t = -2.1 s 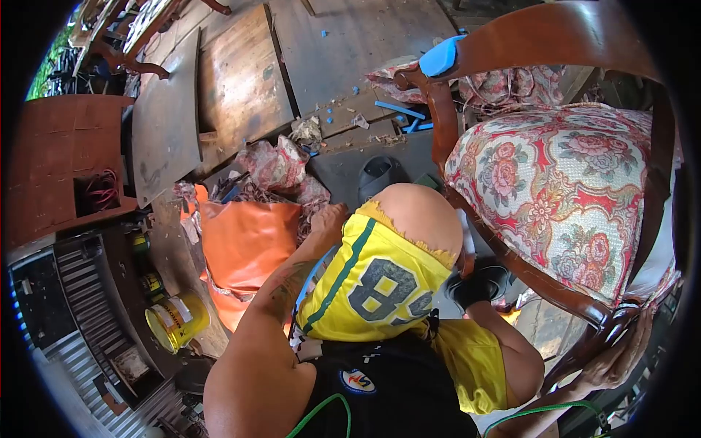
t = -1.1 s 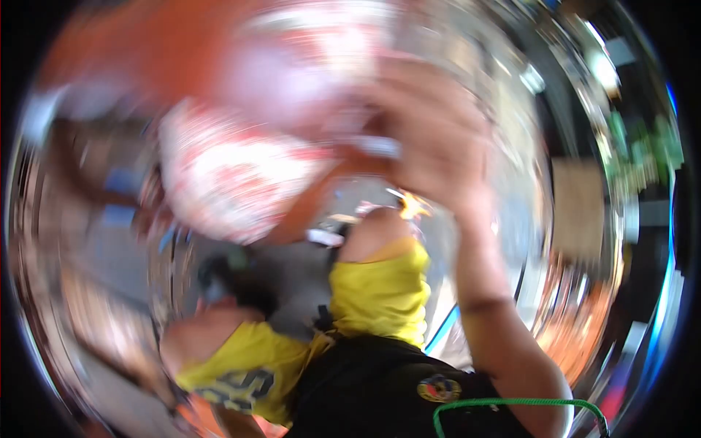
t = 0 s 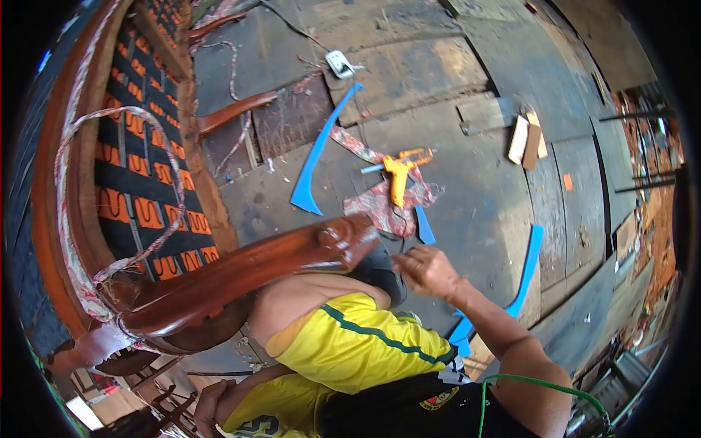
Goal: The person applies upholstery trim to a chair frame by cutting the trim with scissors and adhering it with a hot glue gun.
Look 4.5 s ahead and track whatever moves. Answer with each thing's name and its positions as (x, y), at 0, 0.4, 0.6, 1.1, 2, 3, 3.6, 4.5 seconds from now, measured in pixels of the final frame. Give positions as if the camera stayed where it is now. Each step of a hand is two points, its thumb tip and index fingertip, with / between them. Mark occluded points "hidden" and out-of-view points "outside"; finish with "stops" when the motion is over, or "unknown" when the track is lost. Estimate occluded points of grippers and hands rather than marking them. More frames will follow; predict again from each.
left hand: (221, 381)/(233, 386) (201, 383)/(210, 382) (215, 390)/(219, 388) (236, 382)/(230, 378) outside (147, 437)/outside (104, 361)/(103, 360) (103, 359)/(104, 358)
right hand: (400, 271)/(396, 259) (385, 239)/(385, 234) (378, 250)/(379, 245) (307, 351)/(305, 281) outside/(278, 426) (97, 385)/(94, 370) (53, 242)/(49, 231) (41, 257)/(45, 256)

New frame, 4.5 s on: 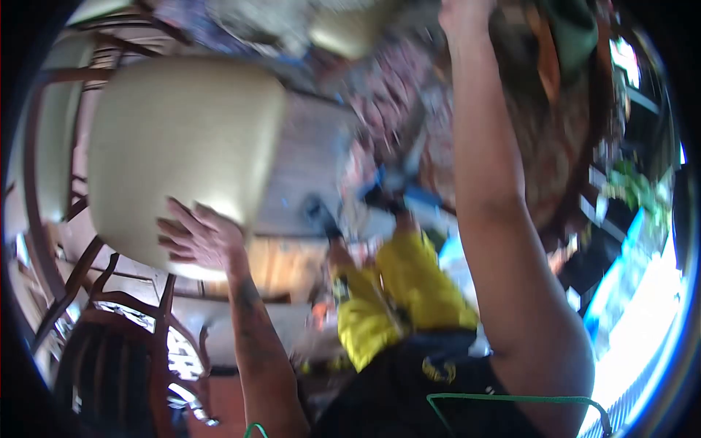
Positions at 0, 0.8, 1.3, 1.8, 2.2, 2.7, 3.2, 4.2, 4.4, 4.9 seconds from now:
grey-handled scissors: hidden (473, 138) (447, 159) (447, 335) (526, 340) (560, 282) (536, 278) (526, 245) (526, 243) (530, 240)
right hand: outside (476, 158)/(466, 154) (466, 184)/(453, 181) (458, 359)/(457, 347) (532, 352)/(520, 346) (558, 297)/(556, 294) (533, 300)/(533, 292) (524, 208)/(529, 205) stops

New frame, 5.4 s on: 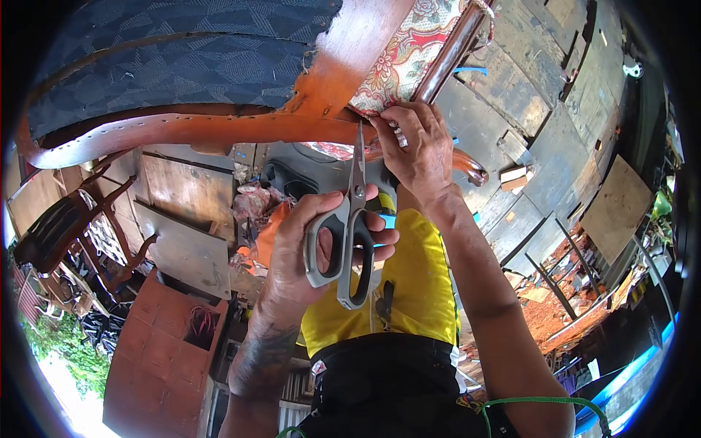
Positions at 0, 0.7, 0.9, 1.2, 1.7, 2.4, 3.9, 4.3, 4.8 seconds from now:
grey-handled scissors: (350, 217) (348, 203) (346, 205) (348, 208) (348, 203) (370, 204) (397, 194) (386, 194) (405, 197)
left hand: (326, 191)/(373, 195) (312, 174)/(372, 174) (311, 180)/(368, 179) (314, 180)/(368, 179) (320, 182)/(368, 178) (343, 182)/(379, 179) (368, 168)/(402, 177) (354, 167)/(393, 176) (373, 178)/(408, 180)
right hand: (380, 123)/(388, 114) (380, 122)/(387, 114) (379, 123)/(387, 114) (388, 151)/(392, 144) (380, 192)/(384, 186) (410, 185)/(400, 183) (479, 250)/(480, 239) stops

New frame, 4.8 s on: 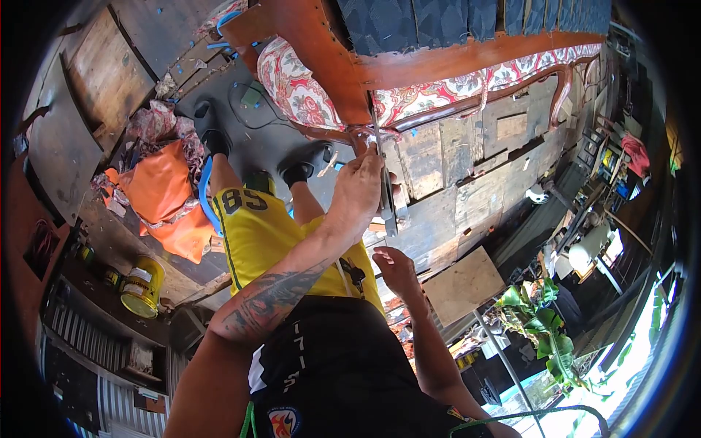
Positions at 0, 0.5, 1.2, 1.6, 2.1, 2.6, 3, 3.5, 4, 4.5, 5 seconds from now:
grey-handled scissors: (384, 175) (382, 173) (372, 160) (377, 173) (371, 171) (373, 175) (375, 176) (365, 181) (376, 169) (379, 169) (375, 166)
left hand: (374, 148)/(388, 165) (375, 146)/(387, 165) (368, 136)/(378, 153) (380, 146)/(383, 164) (370, 147)/(375, 159) (370, 149)/(375, 158) (371, 154)/(374, 152) (364, 169)/(368, 166) (363, 205)/(369, 198) (340, 197)/(347, 197) (338, 196)/(343, 197)
right hand: (375, 255)/(376, 249) (371, 255)/(372, 247) (372, 251)/(372, 243) (371, 248)/(372, 241) (379, 140)/(386, 136) (376, 123)/(383, 128) (375, 123)/(381, 128) (384, 137)/(371, 136) (368, 163)/(378, 144) (373, 150)/(382, 138) (368, 150)/(378, 134)

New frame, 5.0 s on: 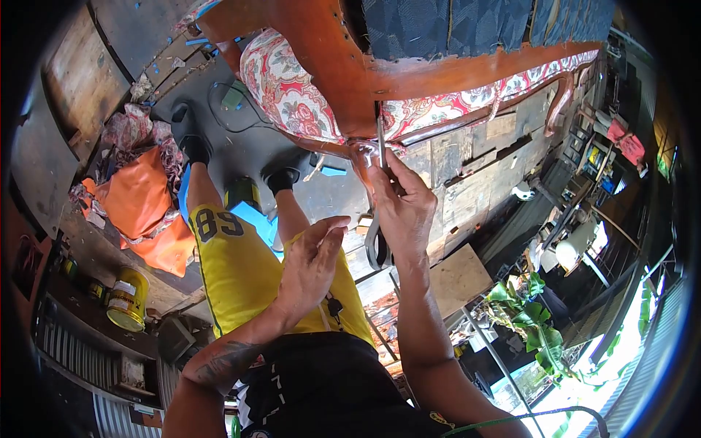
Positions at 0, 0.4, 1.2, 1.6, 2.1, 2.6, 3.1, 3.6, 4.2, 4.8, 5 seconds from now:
grey-handled scissors: (381, 188) (396, 196) (416, 188) (409, 192) (401, 201) (409, 220) (386, 322) (380, 306) (371, 295) (393, 325) (393, 320)
left hand: (342, 227)/(344, 222) (334, 228)/(339, 222) (320, 226)/(327, 220) (314, 227)/(321, 221) (306, 230)/(315, 223) (305, 228)/(309, 220) (308, 249)/(304, 240) (296, 284)/(282, 264) (214, 291)/(206, 284) (364, 140)/(355, 135) (386, 135)/(370, 133)
right hand: (374, 170)/(385, 151) (385, 164)/(386, 151) (395, 142)/(393, 138) (389, 147)/(386, 142) (387, 163)/(383, 159) (388, 185)/(385, 174) (380, 309)/(383, 304) (377, 295)/(374, 294) (375, 284)/(370, 282) (393, 311)/(393, 304) (393, 321)/(395, 313)

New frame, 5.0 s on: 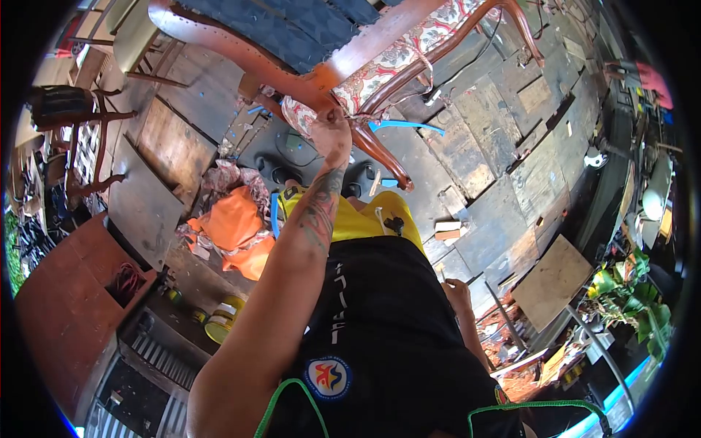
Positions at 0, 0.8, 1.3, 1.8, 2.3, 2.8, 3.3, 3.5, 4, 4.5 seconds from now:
grey-handled scissors: (438, 279) (388, 206) (345, 185) (339, 154) (348, 146) (340, 142) (334, 141) (334, 141) (340, 147) (339, 147)
left hand: (339, 107)/(336, 112) (387, 163)/(393, 170) (335, 154)/(341, 148) (337, 134)/(333, 121) (342, 128)/(345, 120) (333, 117)/(342, 112) (329, 119)/(340, 114) (330, 118)/(341, 112) (337, 123)/(345, 120) (336, 124)/(344, 120)
right hand: (441, 284)/(446, 279) (386, 180)/(391, 172) (356, 174)/(350, 168) (355, 121)/(354, 115) (348, 106)/(343, 98) stops

